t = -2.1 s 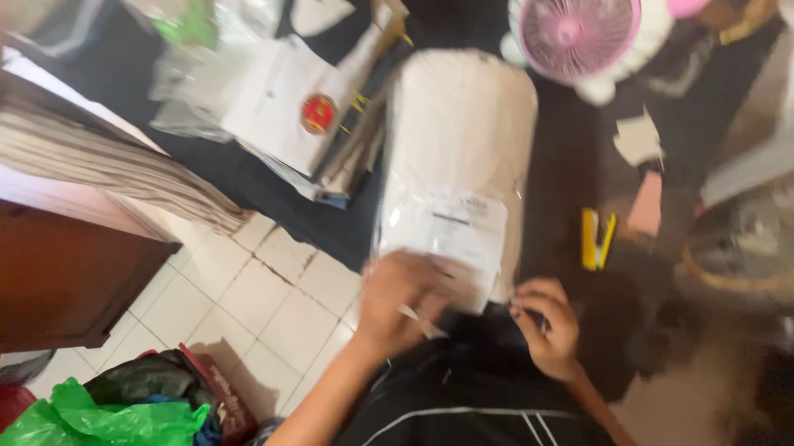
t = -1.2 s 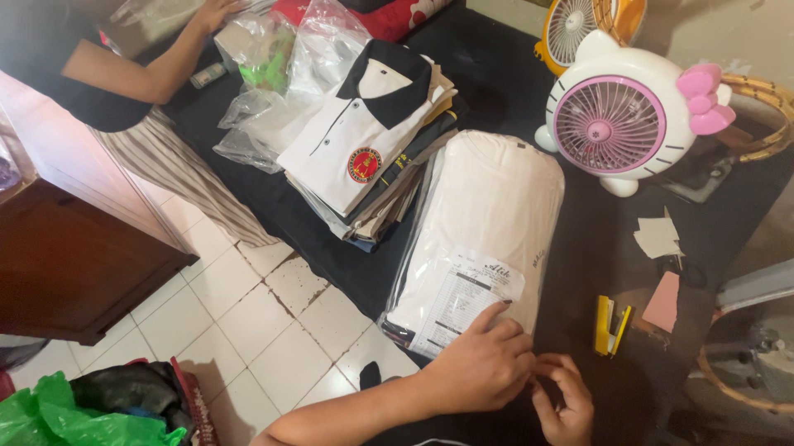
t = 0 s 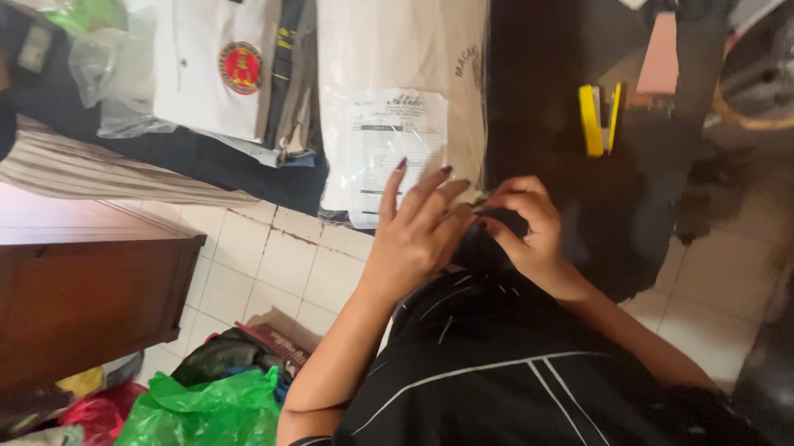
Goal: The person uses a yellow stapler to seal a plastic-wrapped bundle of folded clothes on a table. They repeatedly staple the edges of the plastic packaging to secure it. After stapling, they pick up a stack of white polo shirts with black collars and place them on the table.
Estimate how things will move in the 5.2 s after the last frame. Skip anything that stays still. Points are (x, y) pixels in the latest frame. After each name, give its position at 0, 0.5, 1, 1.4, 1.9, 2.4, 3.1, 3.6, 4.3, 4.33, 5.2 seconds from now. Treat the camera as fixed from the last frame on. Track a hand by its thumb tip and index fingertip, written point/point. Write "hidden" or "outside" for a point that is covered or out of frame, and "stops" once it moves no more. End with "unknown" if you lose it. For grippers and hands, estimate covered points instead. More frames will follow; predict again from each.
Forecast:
yellow stapler: (599, 119) (599, 119) (599, 119) (599, 119) (599, 119) (599, 119) (576, 144) (503, 220) (485, 231) (485, 231) (488, 223)
plastic-wrapped bundle of clothes: (403, 81) (403, 89) (401, 94) (395, 94) (398, 97) (395, 98) (399, 96) (399, 97) (398, 100) (398, 100) (393, 86)
left hand: (467, 226)/(465, 210) (471, 226)/(463, 217) (469, 223)/(466, 206) (464, 221)/(462, 212) (451, 227)/(462, 204) (460, 225)/(469, 194) (458, 218)/(459, 214) (460, 219)/(461, 213) (458, 217)/(462, 212) (458, 217)/(462, 212) (466, 228)/(472, 203)
right hand: (483, 223)/(489, 206) (483, 223)/(482, 218) (476, 228)/(481, 219) (473, 222)/(476, 205) (472, 220)/(476, 212) (472, 222)/(476, 215) (567, 165)/(588, 138) (483, 249)/(491, 190) (463, 256)/(471, 207) (463, 255)/(472, 206) (471, 244)/(473, 204)

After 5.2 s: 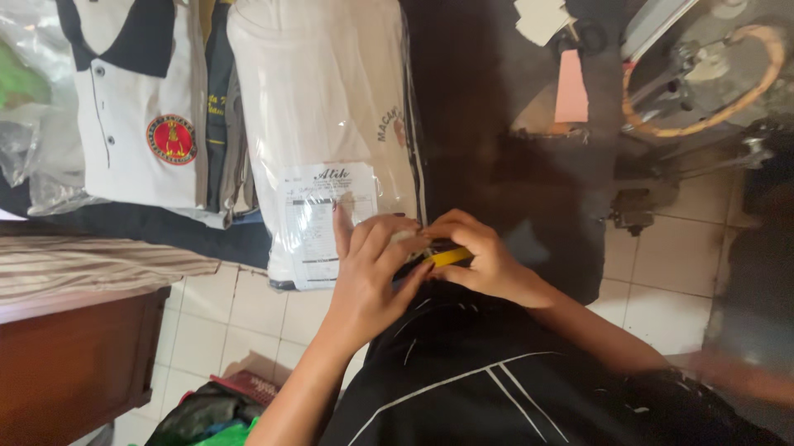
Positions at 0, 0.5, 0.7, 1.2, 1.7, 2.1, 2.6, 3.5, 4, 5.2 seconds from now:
yellow stapler: (447, 254) (534, 198) (527, 180) stops
plastic-wrapped bundle of clothes: (331, 136) (342, 144) (338, 137) (343, 129) (345, 133) (350, 137) (340, 92) (307, 96) (304, 98) (289, 94)
left hand: (422, 266)/(423, 243) (282, 242)/(259, 210) (273, 236)/(285, 201) (306, 259)/(308, 245) (266, 249)/(291, 210) (269, 230)/(300, 190) (259, 181)/(295, 150) (300, 186)/(287, 138) (285, 181)/(287, 142) (192, 172)/(181, 142)
right hand: (435, 274)/(430, 236) (477, 191)/(498, 143) (406, 258)/(401, 191) (448, 212)/(439, 162) (467, 232)/(451, 160) (439, 238)/(429, 164) (415, 207)/(417, 134) (366, 194)/(381, 141) (367, 186)/(382, 135) (408, 225)/(420, 157)

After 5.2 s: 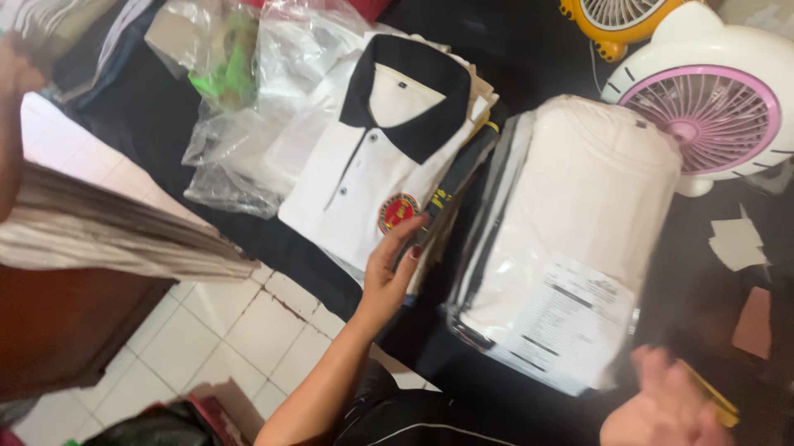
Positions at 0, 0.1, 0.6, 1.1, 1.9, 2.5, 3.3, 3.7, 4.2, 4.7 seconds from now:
stack of folded polo shirts: (391, 161) (391, 161) (397, 177) (401, 185) (377, 166) (450, 279) outside (667, 437) (637, 395) (671, 437)
left hand: (417, 251)/(420, 221) (388, 228)/(387, 192) (362, 185)/(344, 141) (339, 156)/(346, 148) (322, 147)/(329, 119) (305, 236)/(361, 145) outside/(666, 428) (604, 429)/(587, 352) (561, 391)/(554, 337) (509, 394)/(527, 371)
right hand: (653, 414)/(680, 360) (578, 420)/(595, 362) (415, 246)/(465, 229) (453, 236)/(489, 234) (422, 210)/(458, 204) outside outside outside outside/(714, 443) outside

